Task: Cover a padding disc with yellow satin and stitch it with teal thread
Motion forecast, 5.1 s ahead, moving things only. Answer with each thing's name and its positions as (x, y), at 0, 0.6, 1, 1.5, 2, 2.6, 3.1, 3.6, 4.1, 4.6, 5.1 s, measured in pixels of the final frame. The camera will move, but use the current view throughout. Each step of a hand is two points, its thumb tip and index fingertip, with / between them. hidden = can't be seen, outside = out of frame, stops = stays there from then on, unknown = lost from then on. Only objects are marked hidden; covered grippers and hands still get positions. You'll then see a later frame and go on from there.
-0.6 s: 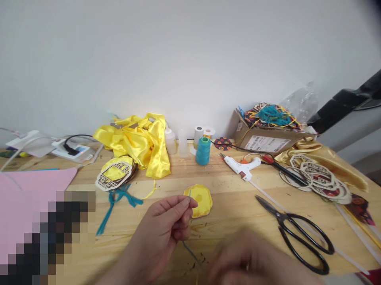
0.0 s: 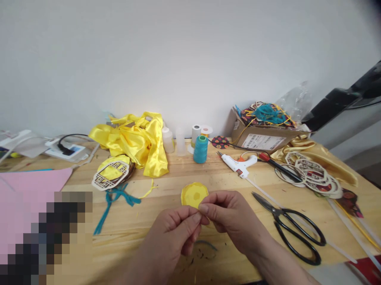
black scissors: (289, 223) (289, 223) (283, 222) (275, 229) (234, 238) (226, 233) (224, 251) (273, 225) (279, 226) stops
teal thread strand bundle: (195, 240) (187, 243) (186, 243) (185, 242) (183, 244) (186, 244) (178, 240) (181, 240) (194, 239) (197, 239) (184, 243)
left hand: (204, 211)/(204, 233) (198, 203)/(198, 213) (197, 201)/(198, 208) (196, 201)/(198, 208) (193, 202)/(197, 210) (200, 210)/(206, 214) (193, 203)/(196, 208) (170, 185)/(191, 192) (182, 193)/(204, 198) (205, 217)/(209, 227) (193, 205)/(192, 214)
right hand: (197, 206)/(200, 213) (248, 198)/(244, 198) (284, 227)/(280, 215) (272, 236)/(267, 226) (232, 264)/(239, 259) (215, 255)/(224, 255) (231, 274)/(235, 271) (278, 228)/(284, 234) (200, 214)/(195, 206) (204, 207)/(206, 222) (214, 211)/(213, 215)

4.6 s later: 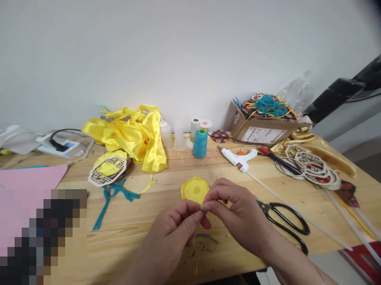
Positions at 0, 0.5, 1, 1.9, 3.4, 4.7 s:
teal thread strand bundle: (198, 234) (184, 237) (186, 238) (194, 211) (194, 191) (165, 182)
left hand: (205, 211)/(210, 220) (193, 200)/(192, 208) (197, 195)/(198, 203) (199, 196)/(205, 199) (186, 169)/(189, 166) (156, 187)/(156, 202)
right hand: (204, 201)/(206, 216) (214, 205)/(213, 209) (216, 196)/(214, 204) (205, 210)/(201, 218) (188, 173)/(171, 171) (255, 73)/(242, 81)

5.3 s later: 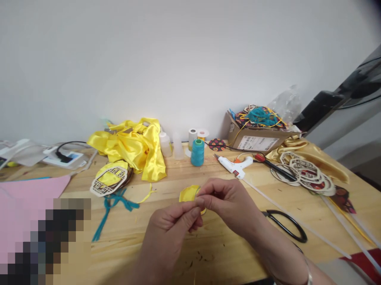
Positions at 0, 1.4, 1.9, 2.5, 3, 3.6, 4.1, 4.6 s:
black scissors: (282, 225) (282, 225) (282, 225) (282, 225) (282, 225) (260, 224) (230, 239) (216, 229)
teal thread strand bundle: (197, 198) (197, 237) (186, 238) (178, 242) (180, 250) (180, 253) (180, 251) (182, 249)
left hand: (201, 207)/(204, 224) (204, 230)/(204, 241) (192, 204)/(195, 207) (191, 199)/(194, 205) (193, 204)/(198, 213) (191, 204)/(196, 210) (194, 209)/(200, 212) (194, 210)/(205, 206)
right hand: (195, 200)/(194, 204) outside unknown

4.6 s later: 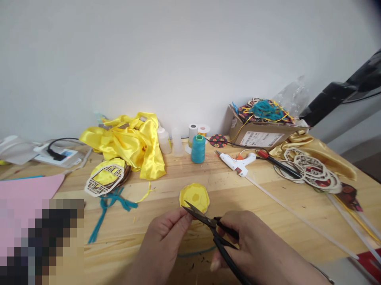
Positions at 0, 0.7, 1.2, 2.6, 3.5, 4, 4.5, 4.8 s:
black scissors: (220, 234) (274, 235) (285, 231) stops
teal thread strand bundle: (183, 253) (177, 250) (181, 250) (179, 253) (175, 252) (175, 255) (175, 252) (182, 225)
left hand: (196, 210)/(207, 207) (169, 190)/(187, 196) (167, 195)/(194, 191) (186, 207)/(187, 217) (180, 207)/(180, 214) (181, 212)/(181, 216) (178, 207)/(181, 213) (188, 207)/(191, 216)
right hand: (215, 254)/(220, 263) (278, 243)/(280, 247) (209, 222)/(205, 212) (213, 188)/(208, 190) (202, 190)/(199, 195) (215, 89)/(218, 97) (205, 135)/(206, 138) (197, 213)/(194, 220)

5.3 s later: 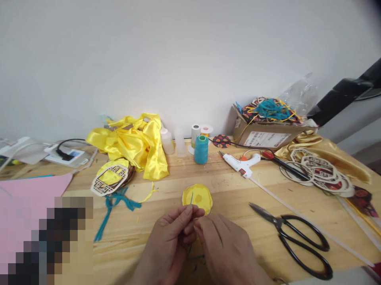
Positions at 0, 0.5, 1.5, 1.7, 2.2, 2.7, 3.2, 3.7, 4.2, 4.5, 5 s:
teal thread strand bundle: (191, 234) (188, 248) (193, 255) (193, 256) (192, 257) (214, 213) (195, 213) (192, 231) (183, 253) (185, 260) (184, 263)
left hand: (195, 206)/(201, 211) (194, 206)/(195, 208) (206, 219)/(206, 221) (207, 219)/(208, 227) (205, 220)/(208, 234) (187, 213)/(199, 210) (204, 227)/(212, 251) (195, 209)/(199, 214) (195, 207)/(196, 212) (201, 210)/(199, 231) (199, 209)/(198, 228)
right hand: (204, 227)/(199, 233) (208, 229)/(201, 235) (209, 204)/(207, 214) (209, 200)/(207, 212) (200, 216)/(201, 220) (233, 196)/(236, 207) (205, 233)/(207, 247) unknown

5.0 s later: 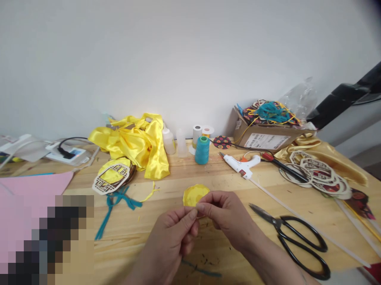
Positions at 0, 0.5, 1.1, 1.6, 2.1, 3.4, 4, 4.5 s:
black scissors: (289, 234) (282, 229) (279, 230) (230, 229) (222, 226) (287, 231) stops
teal thread strand bundle: (186, 261) (179, 254) (179, 253) (178, 248) (181, 251) (186, 257) (191, 266) (184, 252)
left hand: (200, 208)/(199, 227) (195, 205)/(193, 217) (192, 203)/(196, 208) (192, 203)/(196, 200) (196, 206)/(203, 202) (178, 203)/(201, 200) (209, 220)/(212, 237) (197, 211)/(199, 222)
right hand: (194, 206)/(198, 211) (276, 226)/(273, 222) (284, 241)/(278, 224) (225, 255)/(234, 245) (211, 242)/(223, 244) (200, 218)/(197, 215) (206, 213)/(209, 223) (238, 190)/(233, 193)

